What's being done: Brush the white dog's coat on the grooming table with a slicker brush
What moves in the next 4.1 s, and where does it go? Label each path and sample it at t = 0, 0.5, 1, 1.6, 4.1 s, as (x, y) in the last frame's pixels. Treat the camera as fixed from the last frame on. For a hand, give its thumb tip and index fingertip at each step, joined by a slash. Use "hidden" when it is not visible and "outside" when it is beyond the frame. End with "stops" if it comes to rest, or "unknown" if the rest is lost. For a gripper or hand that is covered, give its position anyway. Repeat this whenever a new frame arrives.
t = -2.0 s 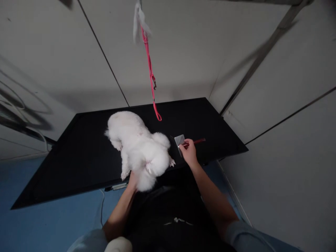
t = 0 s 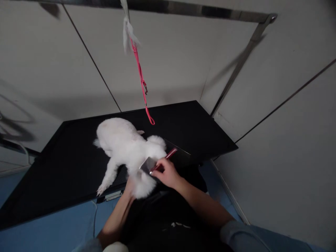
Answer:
red-handled slicker brush: (154, 167) (154, 152) (141, 162) (141, 140) (149, 145)
fluffy white dog: (129, 150) (130, 151) (128, 145) hidden (133, 138)
right hand: (158, 164)/(162, 159) (153, 148)/(153, 146) (145, 164)/(139, 157) (144, 139)/(145, 139) (153, 135)/(155, 135)

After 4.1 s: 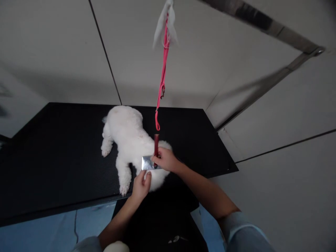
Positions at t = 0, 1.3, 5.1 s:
red-handled slicker brush: (153, 157) (144, 143) (140, 157)
fluffy white dog: (134, 143) (130, 142) (125, 157)
left hand: (149, 172)/(149, 166) (152, 172)/(156, 167) (124, 200)/(125, 190)
right hand: (159, 147)/(161, 146) (146, 142)/(148, 142) (133, 164)/(137, 161)

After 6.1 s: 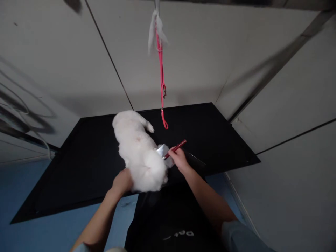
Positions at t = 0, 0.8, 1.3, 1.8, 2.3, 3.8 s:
red-handled slicker brush: (168, 152) (169, 150) (137, 148) (129, 149) (119, 159) (131, 165)
fluffy white dog: (139, 149) (136, 144) (121, 147) (121, 150) stops
left hand: (132, 174)/(135, 172) (150, 173)/(151, 168) (106, 179)/(115, 180) (99, 185)/(114, 184) (95, 186)/(104, 182) (98, 186)/(102, 181)
right hand: (169, 149)/(172, 150) (165, 148)/(167, 149) (135, 149)/(137, 150) (131, 147)/(133, 147) (122, 153)/(123, 153) (133, 160)/(135, 161)

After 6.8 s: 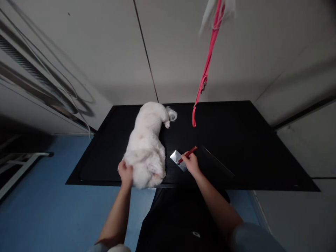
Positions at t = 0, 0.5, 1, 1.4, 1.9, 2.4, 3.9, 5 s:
red-handled slicker brush: (181, 159) (182, 165) (189, 170) (177, 198) (162, 180) (161, 160) (139, 198) (139, 198)
fluffy white dog: (146, 143) (153, 143) (160, 143) (170, 157) (172, 167) (163, 167) (206, 104) (206, 104)
right hand: (183, 154)/(184, 155) (186, 158)/(187, 161) (196, 173)/(194, 173) (186, 242)/(180, 230) (182, 203)/(175, 204) (178, 189)/(170, 194) (223, 174)/(225, 167) unknown

